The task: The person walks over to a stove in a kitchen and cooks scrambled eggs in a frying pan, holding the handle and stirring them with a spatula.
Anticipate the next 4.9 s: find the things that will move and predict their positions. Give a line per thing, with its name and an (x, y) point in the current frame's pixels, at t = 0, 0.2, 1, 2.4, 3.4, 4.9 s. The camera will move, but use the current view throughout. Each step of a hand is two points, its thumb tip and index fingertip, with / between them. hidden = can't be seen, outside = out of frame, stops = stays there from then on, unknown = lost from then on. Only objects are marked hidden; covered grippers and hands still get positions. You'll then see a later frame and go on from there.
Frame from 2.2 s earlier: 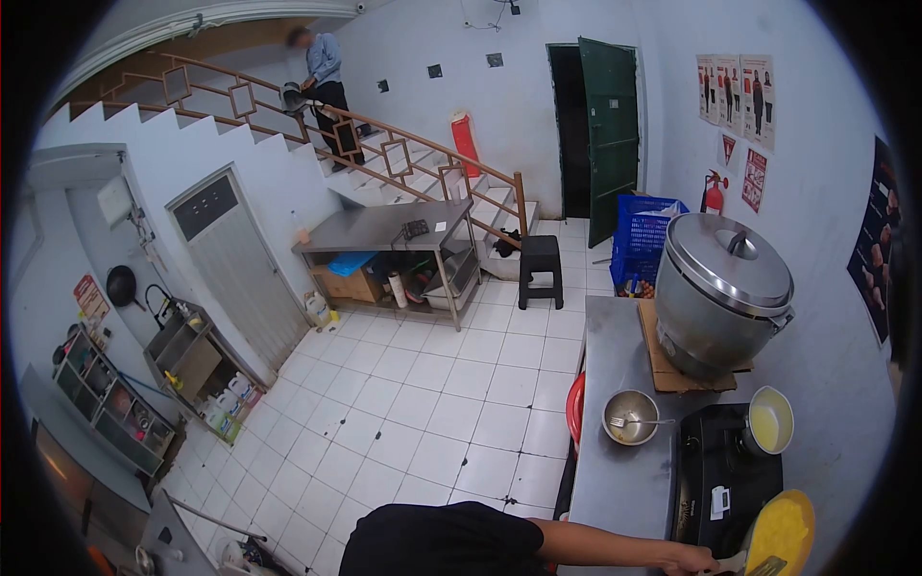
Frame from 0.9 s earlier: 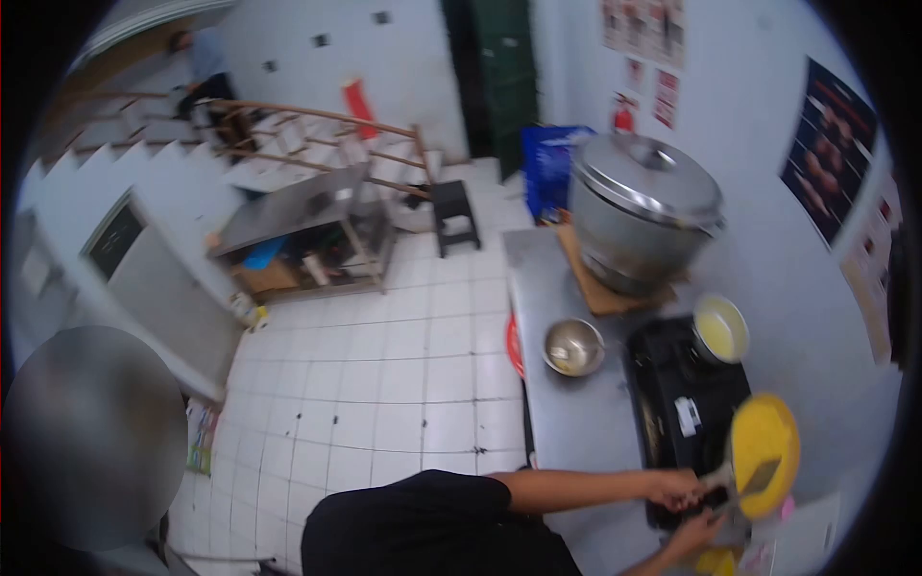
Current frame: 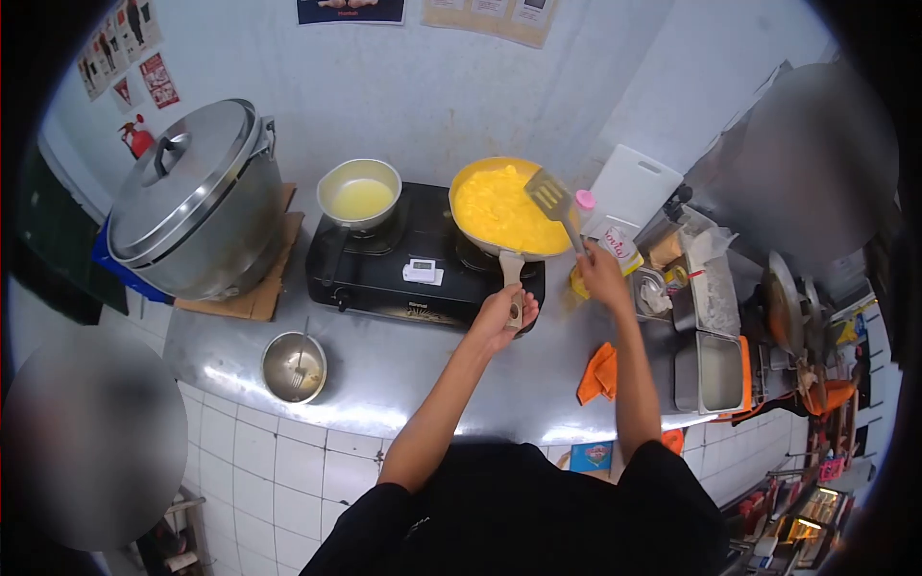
yellow frying pan: (513, 210) (505, 206) (492, 190) stops
gray slotted spatula: (562, 213) (565, 207) (531, 162) (516, 218) (550, 190) (530, 216)
left hand: (520, 282)/(525, 289) (518, 280)/(520, 288) (504, 271)/(507, 282) stops
right hand: (583, 259)/(584, 247) (597, 238)/(601, 235) (553, 163)/(554, 163) (527, 238)/(527, 227) (575, 204)/(571, 196) (546, 217)/(554, 213)

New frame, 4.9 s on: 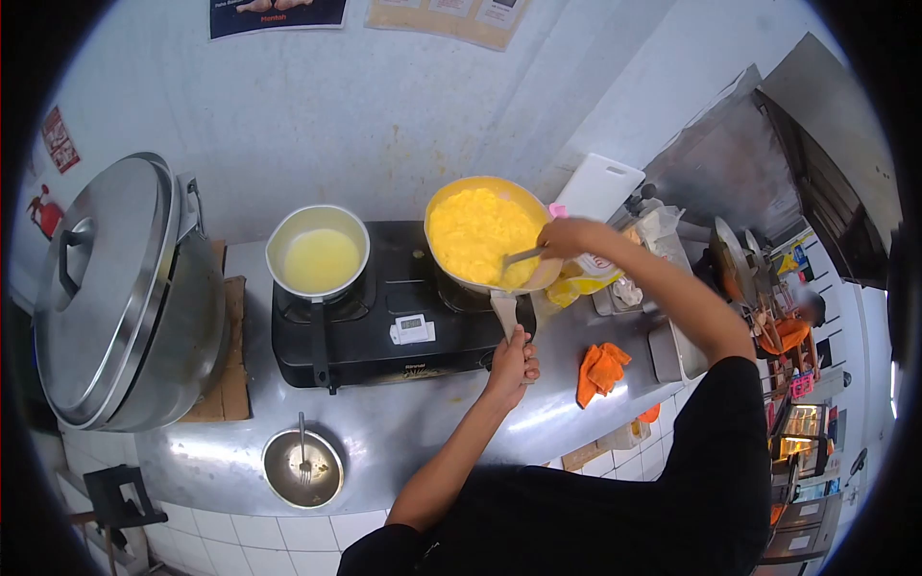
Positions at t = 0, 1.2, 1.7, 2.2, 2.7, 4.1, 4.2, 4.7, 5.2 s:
gray slotted spatula: (527, 255) (536, 223) (506, 241) (543, 196) (484, 225) (555, 279) (536, 272) (548, 204) (555, 232)
right hand: (548, 257)/(550, 247) (571, 241)/(578, 244) (530, 260)/(522, 244) (576, 201)/(575, 205) (527, 222)/(510, 218) (584, 279)/(582, 274) (569, 283)/(568, 281) (574, 198)/(579, 196) (574, 236)/(578, 234)

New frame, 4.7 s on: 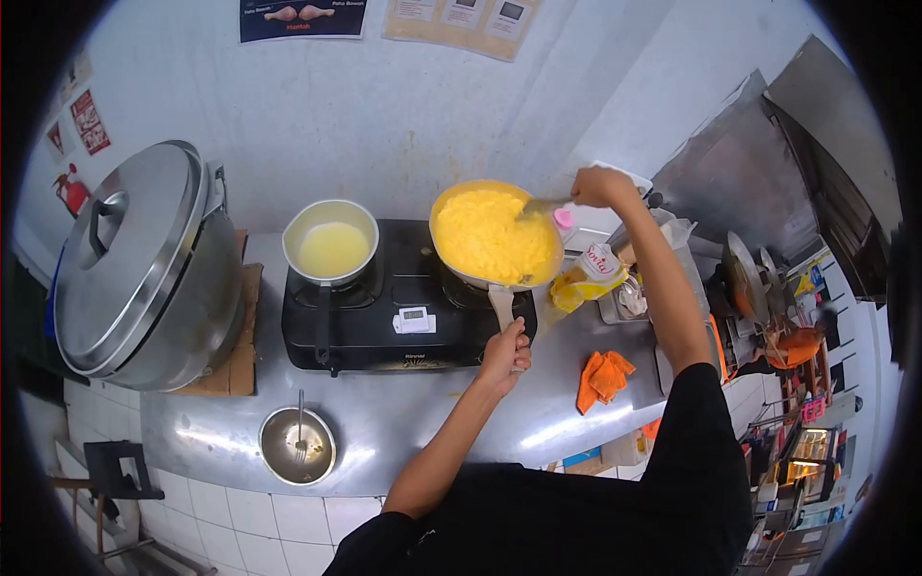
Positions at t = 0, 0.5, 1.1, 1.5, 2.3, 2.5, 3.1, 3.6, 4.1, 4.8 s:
gray slotted spatula: (547, 204) (554, 232) (529, 265) (531, 266) (546, 233) (550, 257) (526, 220) (509, 199) (526, 251) (519, 217)
right hand: (572, 199)/(578, 198) (574, 237)/(578, 236) (542, 263)/(550, 267) (550, 266)/(562, 265) (567, 249)/(568, 254) (591, 284)/(583, 273) (555, 226)/(551, 225) (532, 207)/(526, 206) (559, 266)/(540, 254) (550, 223)/(541, 216)

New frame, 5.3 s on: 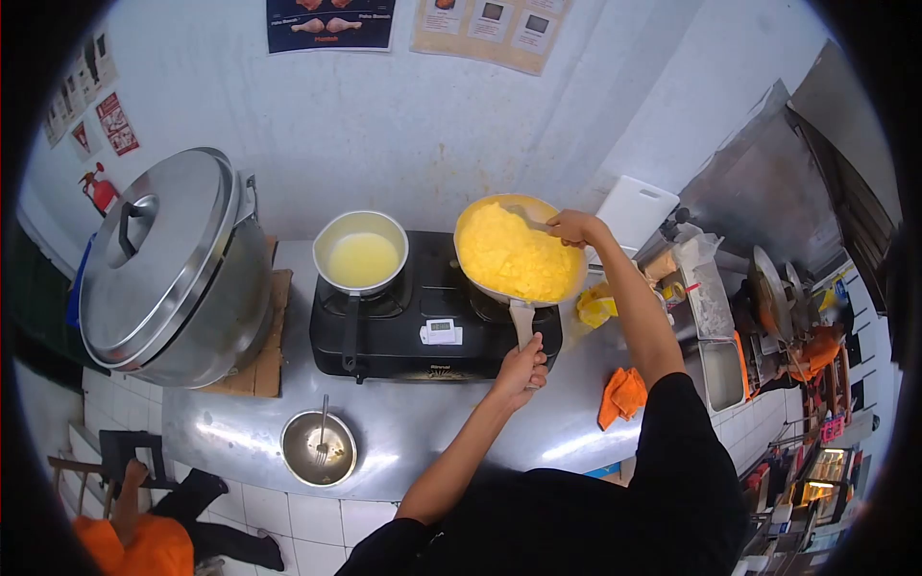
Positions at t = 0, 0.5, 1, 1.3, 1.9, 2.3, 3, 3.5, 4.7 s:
yellow frying pan: (520, 251) (520, 252) (517, 252) (516, 251) (525, 256) (555, 267) (546, 274) (563, 286) (500, 250)
gray slotted spatula: (536, 223) (539, 264) (504, 246) (483, 282) (512, 246) (522, 277) (528, 269) stops
orange cloth: (622, 396) (622, 396) (622, 396) (622, 396) (622, 396) (622, 396) (560, 409) (529, 455) (452, 388)
small white digital timer: (441, 330) (441, 330) (441, 330) (441, 330) (441, 330) (441, 330) (441, 330) (441, 330) (426, 346)
left hand: (539, 335)/(540, 349) (541, 334)/(540, 349) (540, 335)/(541, 348) (538, 334)/(538, 347) (538, 335)/(538, 348) (542, 341)/(545, 348) (545, 353)/(544, 357) (551, 378)/(541, 370) (422, 357)/(413, 335)
right hand: (552, 233)/(550, 233) (574, 280)/(562, 266) (551, 268)/(536, 253) (531, 288)/(516, 275) (548, 263)/(539, 251) (584, 318)/(589, 282) (528, 380)/(538, 359) (496, 433)/(473, 421) (466, 394)/(482, 373)

